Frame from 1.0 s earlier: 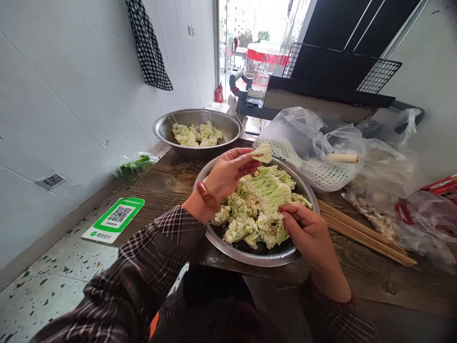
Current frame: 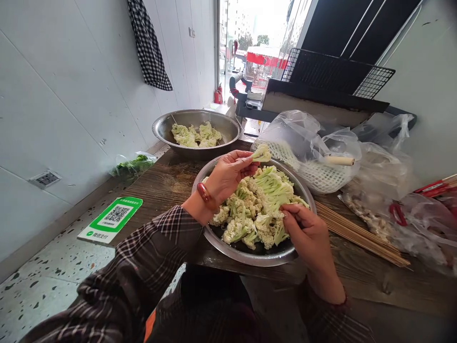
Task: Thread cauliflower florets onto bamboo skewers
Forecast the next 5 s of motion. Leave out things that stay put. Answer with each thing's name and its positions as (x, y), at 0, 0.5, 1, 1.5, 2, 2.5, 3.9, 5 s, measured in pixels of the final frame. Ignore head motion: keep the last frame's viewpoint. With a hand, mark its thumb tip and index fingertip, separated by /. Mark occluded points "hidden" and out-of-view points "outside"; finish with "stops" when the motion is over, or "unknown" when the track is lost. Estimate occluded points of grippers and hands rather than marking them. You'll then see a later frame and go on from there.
bamboo skewer loaded with cauliflower: (274, 191) (273, 191) (275, 193) (276, 192) (274, 192) (275, 193) (274, 190) (265, 189)
small cauliflower floret: (262, 153) (259, 152) (262, 155) (265, 156) (263, 158) (262, 160) (269, 165) (258, 162)
left hand: (256, 158)/(253, 157) (253, 156)/(250, 156) (255, 157)/(250, 158) (259, 162)/(254, 161) (258, 163)/(253, 164) (257, 164)/(252, 166) (260, 157)/(264, 170) (257, 161)/(258, 172)
right hand: (283, 213)/(277, 210) (282, 213)/(276, 211) (282, 214)/(276, 213) (284, 214)/(279, 211) (284, 215)/(278, 212) (283, 215)/(278, 213) (282, 213)/(276, 212) (275, 216)/(267, 208)

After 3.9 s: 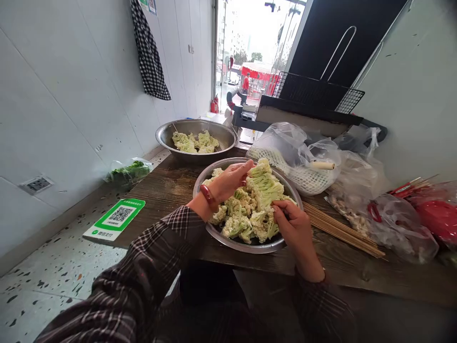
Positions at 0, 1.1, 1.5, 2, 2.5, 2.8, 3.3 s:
bamboo skewer loaded with cauliflower: (266, 188) (258, 187) (259, 188) (258, 187) (260, 191) (260, 191) (258, 180)
small cauliflower floret: (261, 167) (253, 165) (255, 165) (252, 165) (255, 169) (257, 170) (248, 162)
left hand: (254, 159)/(257, 171) (251, 163)/(252, 173) (256, 165)/(255, 176) (251, 161)/(252, 170) (252, 164)/(254, 177) (253, 165)/(254, 178) (243, 158)/(247, 155)
right hand: (273, 207)/(268, 207) (267, 210)/(260, 205) (271, 211)/(263, 205) (270, 209)/(264, 205) (269, 213)/(265, 207) (268, 212)/(265, 208) (279, 194)/(272, 193)

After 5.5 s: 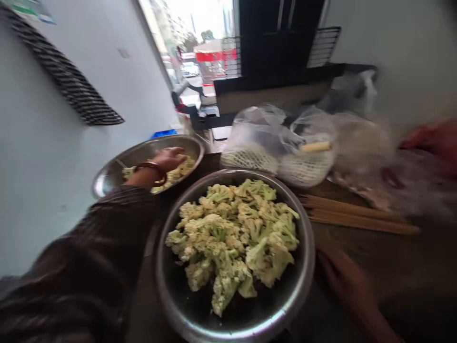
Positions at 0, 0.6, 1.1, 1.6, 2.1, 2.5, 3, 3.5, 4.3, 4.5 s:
thin bamboo skewer: hidden hidden hidden hidden hidden outside (302, 292) (271, 270) (268, 259) (269, 261)
long-stemmed cauliflower floret: hidden hidden hidden hidden hidden hidden hidden (235, 264) (248, 245) (250, 242)
left hand: (194, 151)/(191, 151) (250, 236)/(251, 217) (246, 233)/(249, 225) (241, 240)/(246, 234) (235, 236)/(241, 232) (240, 236)/(245, 232) (263, 262)/(261, 261) (246, 259)/(247, 246) (252, 259)/(246, 240) (253, 260)/(248, 240)

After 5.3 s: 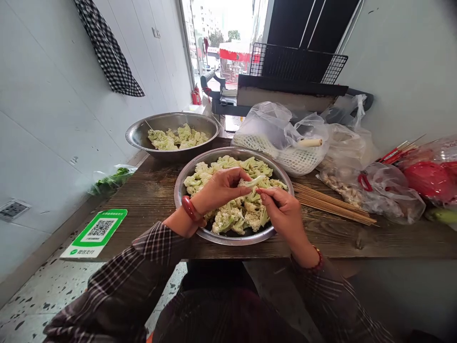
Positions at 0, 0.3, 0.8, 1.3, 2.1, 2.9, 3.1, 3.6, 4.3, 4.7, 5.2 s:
thin bamboo skewer: (261, 194) (263, 196) (260, 195) (271, 208) (286, 204) (262, 199) (261, 199) (261, 200) (257, 201) stops
long-stemmed cauliflower floret: (253, 182) (254, 185) (242, 171) (259, 187) (279, 178) (254, 190) (254, 191) (253, 192) (248, 194) stops
broad pale green cauliflower floret: hidden hidden hidden hidden hidden (240, 173) (242, 173) (237, 173) (239, 169) (237, 164) (234, 163)
left hand: (253, 191)/(250, 185) (255, 194)/(252, 189) (248, 178)/(246, 173) (258, 193)/(260, 185) (270, 200)/(277, 188) (244, 177)/(249, 168) (244, 177)/(244, 177) (236, 177)/(235, 173) (236, 173)/(234, 170) (237, 171)/(229, 167) (237, 172)/(228, 167)
right hand: (262, 194)/(254, 193) (262, 195)/(255, 198) (259, 194)/(252, 191) (267, 191)/(263, 197) (288, 186)/(280, 188) (257, 196)/(252, 200) (256, 197)/(251, 201) (256, 198)/(250, 201) (253, 200)/(248, 203) stops

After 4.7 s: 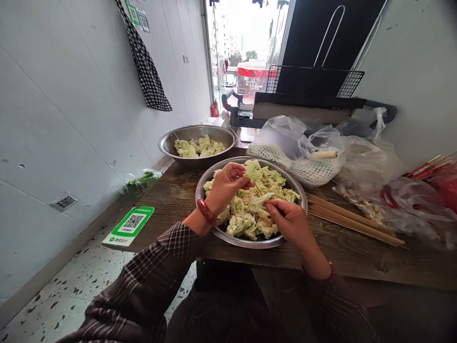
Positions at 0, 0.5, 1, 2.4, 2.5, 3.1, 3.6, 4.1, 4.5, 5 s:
thin bamboo skewer: (269, 207) (271, 206) (269, 206) (271, 207) (271, 208) (273, 207) (272, 205) (274, 206) (275, 207) (297, 206)
long-stemmed cauliflower floret: (261, 200) (262, 199) (261, 199) (264, 200) (264, 200) (264, 202) (263, 200) (264, 199) (268, 198) (291, 183)
broad pale green cauliflower floret: (253, 171) (250, 170) (250, 171) (253, 177) (254, 177) (264, 188) (267, 186) (268, 187) (272, 187) (303, 176)
left hand: (253, 177)/(246, 173) (253, 177)/(245, 173) (251, 177)/(245, 174) (253, 184)/(247, 182) (253, 184)/(248, 183) (262, 194)/(257, 192) (266, 186)/(255, 196) (268, 184)/(252, 196) (269, 187)/(257, 199) (264, 191)/(266, 192)
right hand: (266, 205)/(261, 208) (266, 205)/(261, 207) (266, 206)/(261, 207) (268, 206)/(263, 207) (268, 206)/(263, 208) (271, 205)/(265, 208) (267, 205)/(263, 202) (271, 205)/(265, 209) (271, 203)/(269, 211) (298, 194)/(290, 194)

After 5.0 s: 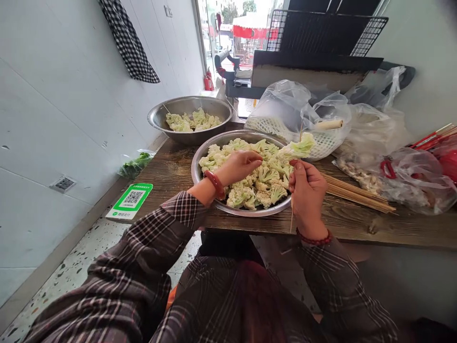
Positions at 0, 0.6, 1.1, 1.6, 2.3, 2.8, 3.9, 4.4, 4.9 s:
thin bamboo skewer: (296, 176) (293, 176) (281, 173) (266, 175) (267, 175) (266, 176) (270, 174) stops
long-stemmed cauliflower floret: (290, 152) (285, 156) (274, 159) (259, 170) (259, 169) (260, 170) (263, 168) (260, 168) (264, 171)
broad pale green cauliflower floret: (303, 144) (298, 146) (281, 149) (263, 159) (263, 159) (264, 160) (268, 160) (265, 159) (268, 162)
pale cauliflower floret: hidden hidden (251, 145) (239, 144) (238, 145) (239, 148) (265, 148) (265, 147) (268, 152)
left hand: (261, 163)/(264, 165) (265, 175)/(267, 178) (260, 154)/(253, 150) (251, 147)/(243, 141) (247, 148)/(242, 143) (242, 151)/(246, 147) (264, 151)/(260, 155) (264, 150)/(258, 158) (268, 155)/(262, 163)
right hand: (297, 163)/(289, 165) (292, 164)/(283, 165) (281, 169)/(273, 170) (265, 177)/(260, 181) (265, 176)/(261, 181) (266, 176)/(261, 182) (267, 175)/(261, 176) (270, 175)/(264, 179) (272, 175)/(268, 182)

